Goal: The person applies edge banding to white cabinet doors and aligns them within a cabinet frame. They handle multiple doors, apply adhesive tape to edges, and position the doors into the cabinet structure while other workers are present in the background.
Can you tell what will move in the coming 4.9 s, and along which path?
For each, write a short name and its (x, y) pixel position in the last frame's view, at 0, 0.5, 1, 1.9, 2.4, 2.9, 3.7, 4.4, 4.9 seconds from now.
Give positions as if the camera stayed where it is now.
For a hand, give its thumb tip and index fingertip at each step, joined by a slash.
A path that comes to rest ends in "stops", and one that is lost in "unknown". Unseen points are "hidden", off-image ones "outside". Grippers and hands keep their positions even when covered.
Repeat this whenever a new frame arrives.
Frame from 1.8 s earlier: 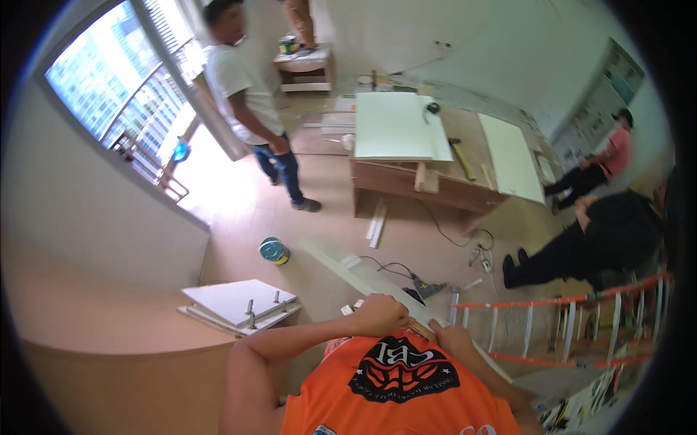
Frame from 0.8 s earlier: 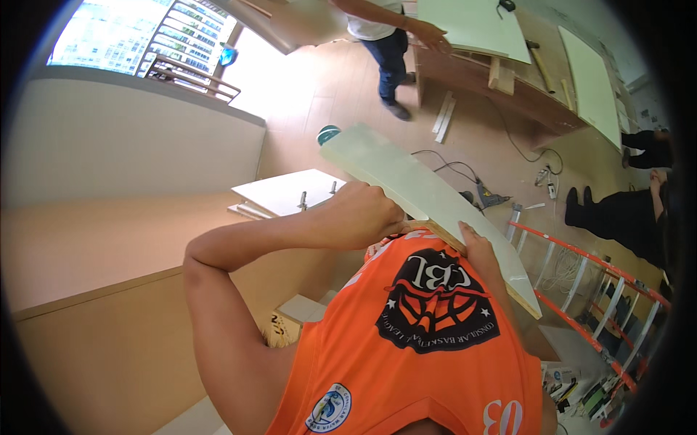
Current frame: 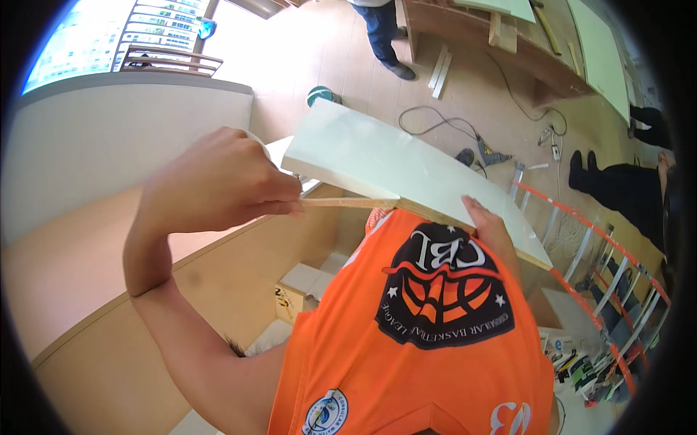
white cabinet door with hinges: (408, 174) (433, 180) (435, 174) (418, 166) (412, 157) (415, 162) (418, 155) (453, 157) (460, 159)
curled strip of edge banding: (354, 202) (398, 202) (442, 199) (508, 201) (478, 171) (462, 190) (461, 190) (468, 204) (466, 212)
left hand: (291, 212)/(266, 202) (267, 159)/(274, 149) (388, 188)/(388, 151) (440, 191)/(449, 172) (446, 170)/(452, 156) (431, 186)/(438, 174) (440, 180)/(446, 171) (473, 188)/(477, 178) (466, 193)/(470, 186)
right hand: (470, 229)/(467, 199) (495, 237)/(488, 211) (525, 222)/(514, 204) (506, 178)/(496, 162) (477, 153)/(475, 154) (468, 182)/(456, 173) (463, 182)/(455, 173) (472, 193)/(472, 197) (469, 208)/(467, 205)

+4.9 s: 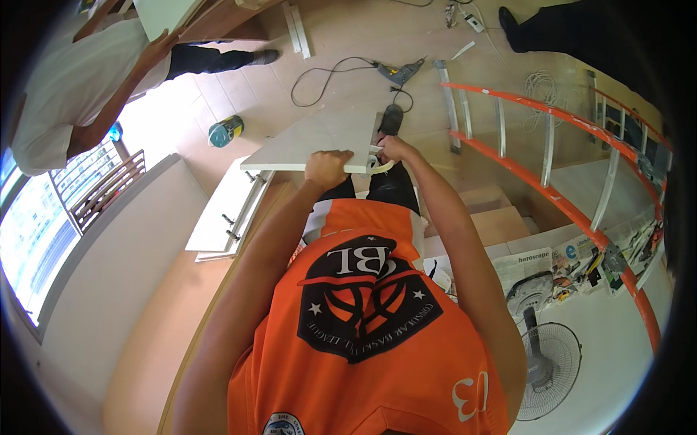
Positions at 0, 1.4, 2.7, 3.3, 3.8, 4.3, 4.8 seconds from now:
white cabinet door with hinges: (321, 139) (318, 137) (320, 137) (306, 135) (315, 138) (316, 135) (323, 137)
curled strip of edge banding: (381, 164) (380, 163) (479, 208) (479, 183) (500, 209) (437, 186) (423, 158)
left hand: (347, 167)/(351, 155) (349, 163)/(352, 155) (352, 150)/(352, 134) (333, 139)/(326, 131) (299, 135)/(279, 124) (270, 139)/(246, 142) (270, 139)/(254, 142)
right hand: (382, 159)/(379, 157) (387, 171)/(391, 176) (484, 193)/(484, 180) (486, 161)/(480, 141) (477, 153)/(478, 133) (460, 147)/(458, 128) (443, 143)/(444, 139)

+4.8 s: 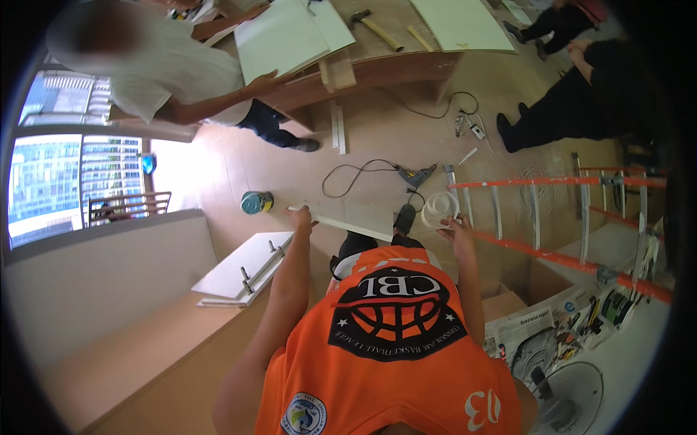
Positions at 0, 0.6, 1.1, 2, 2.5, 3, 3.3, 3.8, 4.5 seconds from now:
white cabinet door with hinges: (351, 215) (354, 217) (352, 216) (324, 205) (337, 219) (315, 239) (315, 263) (350, 253) (313, 240)
curled strip of edge banding: (441, 210) (383, 85) (365, 34) (365, 44) stops
left hand: (307, 208)/(291, 208) (309, 214)/(292, 213) (311, 212)/(292, 213) (309, 192)/(311, 194) (302, 212)/(310, 209) (295, 222)/(304, 220) (280, 212)/(289, 212) (268, 206)/(281, 198) (205, 251)/(204, 233)
right hand: (451, 216)/(452, 214) (403, 94)/(409, 92) (382, 49)/(389, 46) (334, 215)/(335, 199) (345, 209)/(350, 200) (330, 238)/(340, 222) (349, 300)/(364, 270) (605, 344)/(645, 290) (519, 190)/(512, 179)

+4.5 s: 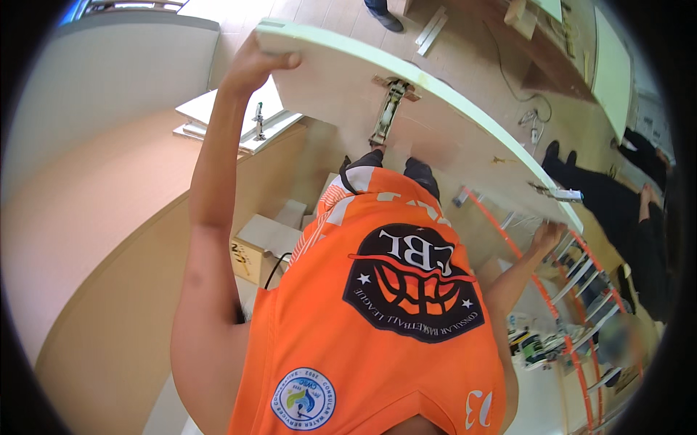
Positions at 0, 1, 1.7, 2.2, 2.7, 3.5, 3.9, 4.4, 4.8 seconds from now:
white cabinet door with hinges: (419, 130) (412, 125) (417, 129) (412, 119) (409, 116) (431, 133) (427, 133) stops
left hand: (299, 61)/(302, 36) (437, 150)/(437, 130) (428, 139)/(428, 125) (434, 137)/(436, 126) (437, 145)/(438, 136) (452, 158)/(464, 150) (452, 159)/(465, 152) (456, 165)/(465, 154) (454, 167)/(463, 157)
right hand: (564, 226)/(563, 213) (461, 156)/(464, 139) (440, 135)/(444, 131) (446, 136)/(449, 132) (448, 144)/(451, 139) (470, 163)/(469, 157) (472, 167)/(471, 160) stops

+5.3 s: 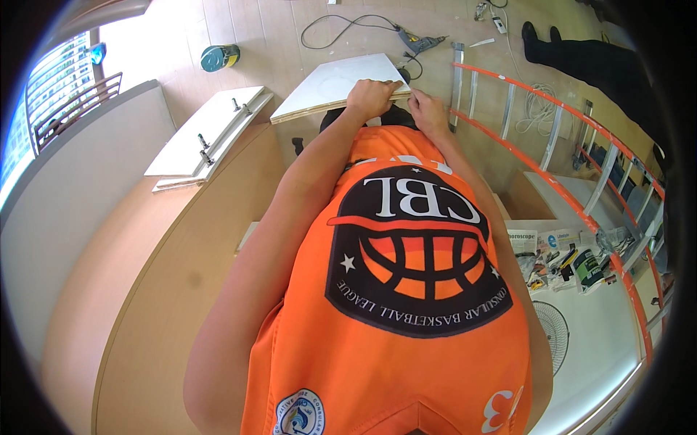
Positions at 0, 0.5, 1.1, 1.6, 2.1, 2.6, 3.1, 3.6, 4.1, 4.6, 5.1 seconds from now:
white cabinet door with hinges: (341, 86) (341, 86) (341, 85) (343, 84) (342, 80) (342, 79) (356, 69) (354, 66) (352, 68) (350, 71) (349, 73)
left hand: (390, 100)/(399, 85) (390, 100)/(400, 85) (393, 100)/(400, 84) (390, 104)/(400, 88) (389, 105)/(398, 88) (386, 95)/(395, 80) (380, 82)/(388, 68) (379, 84)/(388, 68) (372, 87)/(384, 69) stops
right hand: (410, 99)/(410, 91) (409, 99)/(412, 97) (415, 99)/(412, 92) (410, 99)/(408, 99) (406, 101)/(409, 105) (416, 96)/(413, 88) (392, 77)/(393, 74) (395, 76)/(394, 73) (397, 76)/(395, 75) stops

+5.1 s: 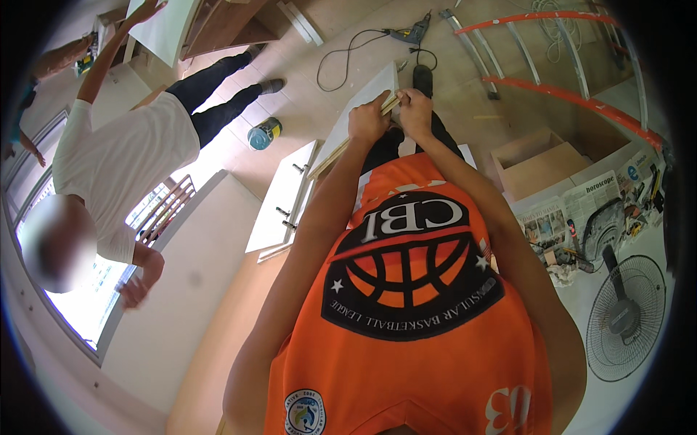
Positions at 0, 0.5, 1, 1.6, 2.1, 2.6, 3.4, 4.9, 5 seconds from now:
white cabinet door with hinges: (357, 114) (359, 112) (354, 115) (353, 114) (349, 114) (355, 119) (364, 98) (351, 121) (348, 119)
left hand: (388, 113)/(388, 93) (392, 113)/(392, 94) (392, 112)/(391, 92) (390, 104)/(391, 84) (384, 103)/(384, 85) (367, 118)/(361, 101) (372, 103)/(367, 89) stops
right hand: (399, 91)/(400, 92) (398, 99)/(401, 100) (404, 91)/(403, 93) (400, 80)/(404, 87) (393, 84)/(391, 86) (371, 92)/(377, 96) (371, 82)/(376, 85) (375, 76)/(376, 81) (374, 71)/(375, 75)

